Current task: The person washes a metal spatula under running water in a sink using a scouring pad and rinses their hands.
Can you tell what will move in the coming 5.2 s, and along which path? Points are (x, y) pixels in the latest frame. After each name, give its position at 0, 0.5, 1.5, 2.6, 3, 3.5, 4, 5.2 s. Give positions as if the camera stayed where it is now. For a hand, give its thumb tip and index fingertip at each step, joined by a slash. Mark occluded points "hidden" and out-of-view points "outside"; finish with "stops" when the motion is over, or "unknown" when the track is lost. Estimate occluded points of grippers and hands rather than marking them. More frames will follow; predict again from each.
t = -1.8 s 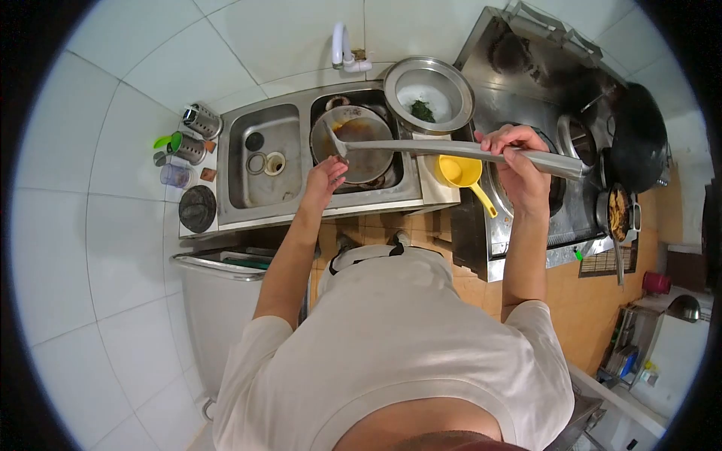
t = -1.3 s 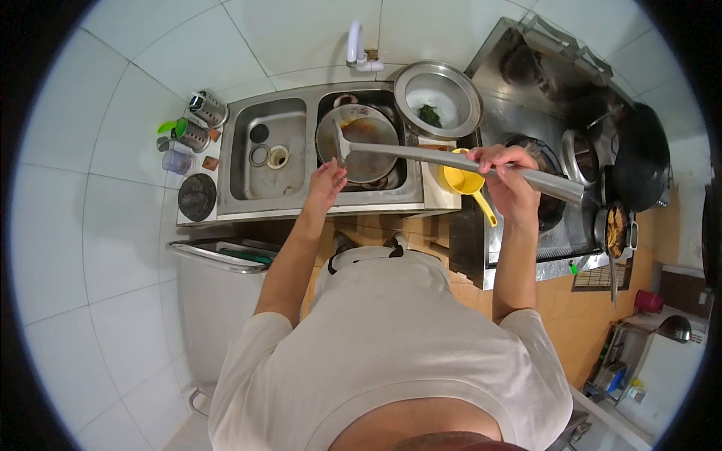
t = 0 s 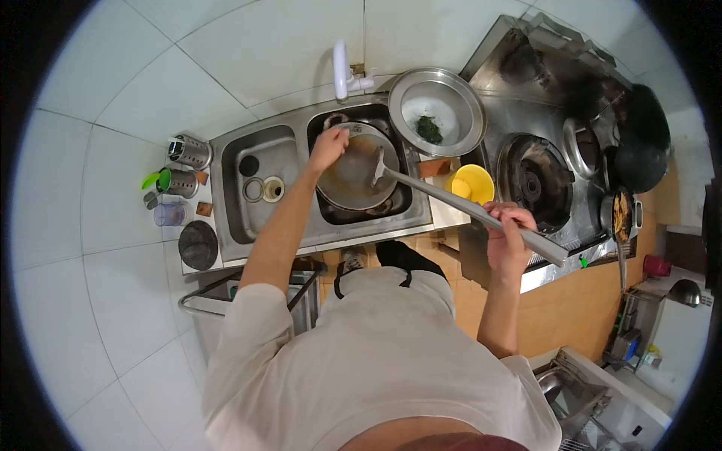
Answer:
long-handled metal spatula: (451, 200) (457, 165) (379, 130) (451, 143) (452, 151) (449, 161) (457, 165) (437, 158)
left hand: (347, 134)/(344, 143) (381, 91)/(373, 99) (343, 160)/(344, 157) (361, 131)/(370, 139) (366, 125)/(371, 136) (354, 131)/(360, 138) (360, 123)/(363, 129) (353, 147)/(349, 147)
right hand: (505, 219)/(506, 214) (489, 171)/(488, 169) (382, 107)/(374, 105) (507, 137)/(505, 129) (522, 154)/(521, 146) (517, 162)/(517, 154) (536, 178)/(539, 169) (485, 162)/(486, 152)

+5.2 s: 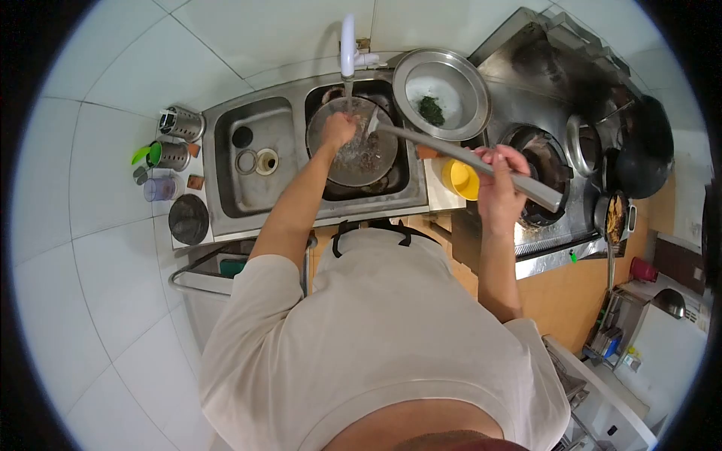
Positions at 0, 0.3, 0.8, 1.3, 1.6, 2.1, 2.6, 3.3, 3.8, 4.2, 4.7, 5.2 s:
long-handled metal spatula: (446, 148) (407, 159) (369, 179) (365, 188) (361, 199) (328, 208) (299, 213) (303, 208) (312, 211) (316, 211) (314, 203) (321, 190)
green scouring pad: (430, 110) (430, 110) (430, 110) (427, 106) (425, 106) (401, 129) (386, 126) (387, 98) (383, 126) (406, 100) (388, 84) (323, 177)
left hand: (353, 123)/(349, 123) (370, 139)/(368, 150) (372, 150)/(378, 156) (381, 170)/(382, 165) (377, 188)/(372, 170) (340, 208)/(340, 188) (298, 222)/(306, 197) (300, 219)/(308, 192) (315, 219)/(320, 193) (316, 223)/(320, 196) (319, 212)/(317, 183) (320, 196)/(323, 178)
right hand: (495, 158)/(497, 148) (419, 161)/(413, 158) (416, 175)/(408, 146) (427, 119)/(426, 101) (425, 107)/(426, 97) (392, 138)/(394, 120) (370, 132)/(378, 120) (373, 99)/(379, 93) (377, 122)/(383, 112) (392, 93)/(397, 89) (378, 85)/(376, 66) (330, 186)/(318, 164)

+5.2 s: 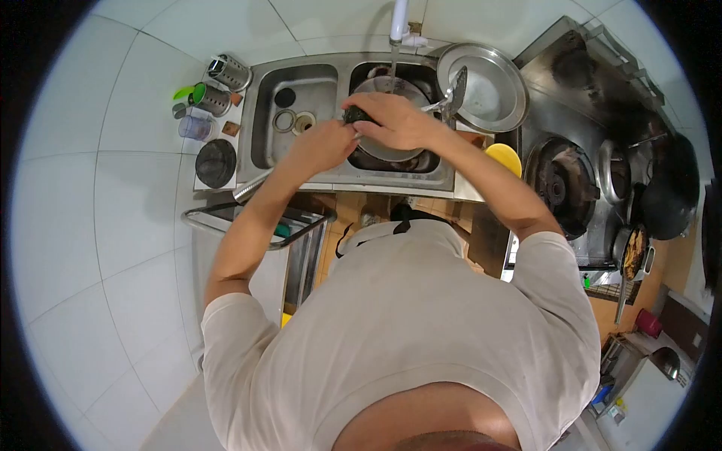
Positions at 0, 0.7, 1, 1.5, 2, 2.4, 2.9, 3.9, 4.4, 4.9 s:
long-handled metal spatula: (352, 136) (344, 123) (341, 135) (338, 149) (337, 145) (343, 148) (346, 148) (350, 131) (361, 149) (400, 122)
green scouring pad: (357, 115) (388, 110) (399, 112) (425, 95) (447, 69) (444, 55) (418, 66) (470, 100) (472, 96) (438, 83)
left hand: (350, 141)/(356, 126) (347, 132)/(348, 121) (343, 145)/(345, 134) (346, 160)/(348, 141) (339, 155)/(340, 136) (346, 158)/(347, 138) (347, 156)/(350, 135) (336, 151)/(349, 128) (367, 159)/(362, 156) (404, 134)/(401, 136)
right hand: (361, 124)/(354, 103) (385, 120)/(389, 99) (394, 122)/(403, 106) (426, 92)/(426, 75) (437, 70)/(443, 61) (426, 52)/(438, 40) (405, 68)/(411, 63) (458, 87)/(459, 89) (496, 82)/(483, 82) (440, 62)/(444, 70)

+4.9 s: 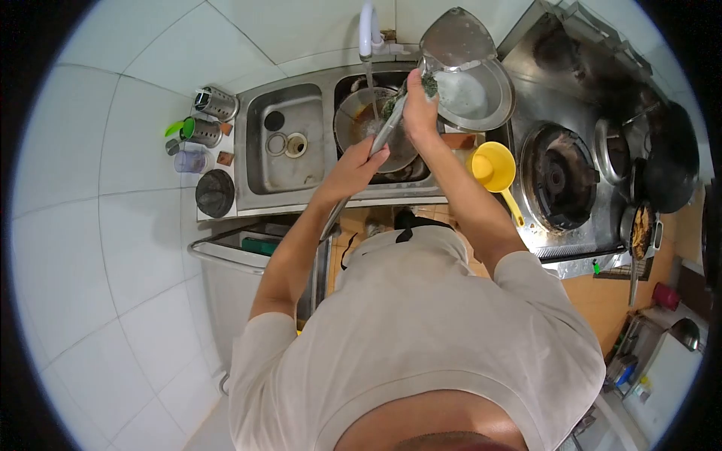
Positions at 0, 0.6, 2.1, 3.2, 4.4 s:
long-handled metal spatula: (380, 140) (403, 112) (464, 22) outside (370, 111)
green scouring pad: (415, 92) (423, 85) (417, 71) (433, 75) (432, 108)
left hand: (386, 152)/(384, 154) (406, 127)/(407, 127) (421, 92)/(411, 94) (442, 29)/(446, 19) (376, 117)/(365, 122)
right hand: (414, 71)/(420, 78) (455, 62)/(420, 58) (412, 46)/(421, 49) (415, 69)/(426, 70) (418, 97)/(437, 92)

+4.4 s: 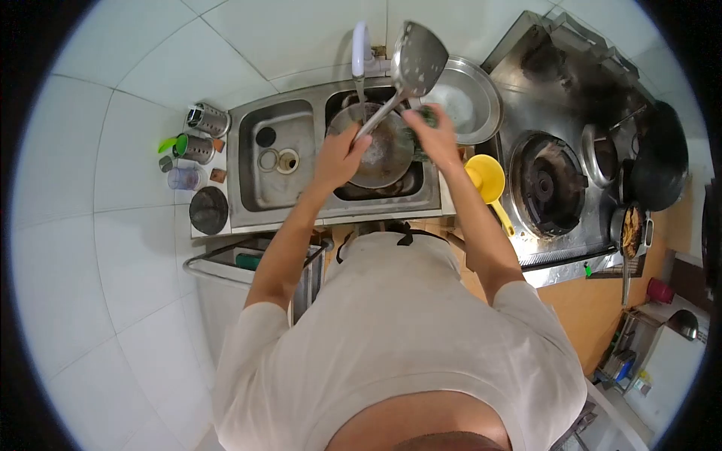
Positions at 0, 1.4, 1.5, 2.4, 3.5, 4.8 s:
long-handled metal spatula: (363, 132) (354, 153) (351, 154) (341, 150) (351, 156) (331, 157)
green scouring pad: (423, 126) (405, 111) (403, 110) (367, 95) (397, 108) (419, 111)
left hand: (369, 138)/(358, 143) (360, 163)/(346, 170) (355, 164)/(342, 171) (348, 157)/(337, 166) (362, 161)/(351, 165) (339, 161)/(358, 139)
right hand: (409, 116)/(427, 110) (390, 77)/(398, 79) (386, 96)/(396, 95) (360, 102)/(354, 78) (350, 146)/(366, 136) (382, 137)/(382, 111)

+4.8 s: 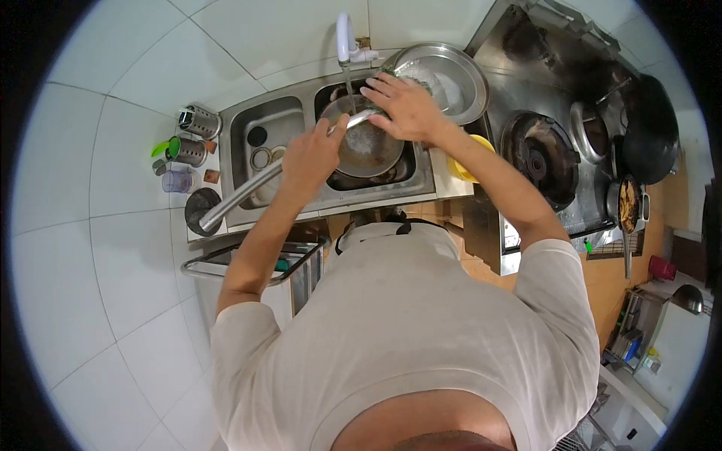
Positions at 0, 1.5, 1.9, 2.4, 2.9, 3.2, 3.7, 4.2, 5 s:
long-handled metal spatula: (322, 138) (289, 161) (300, 137) (307, 116) (301, 113) (307, 113) (333, 105) (350, 96) (369, 89)
left hand: (330, 142)/(347, 118) (306, 151)/(312, 138) (316, 135)/(315, 136) (323, 116)/(322, 115) (315, 114)/(315, 115) (322, 115)/(322, 114) (358, 121)/(357, 115) (345, 129)/(347, 124) (370, 82)/(369, 86)
right hand: (371, 115)/(369, 91) (410, 84)/(414, 80) (328, 101)/(333, 108) (329, 100)/(333, 105) (321, 96)/(329, 90) (329, 94)/(328, 96) (333, 107)/(322, 92) (352, 86)/(352, 80) (372, 77)/(369, 68)

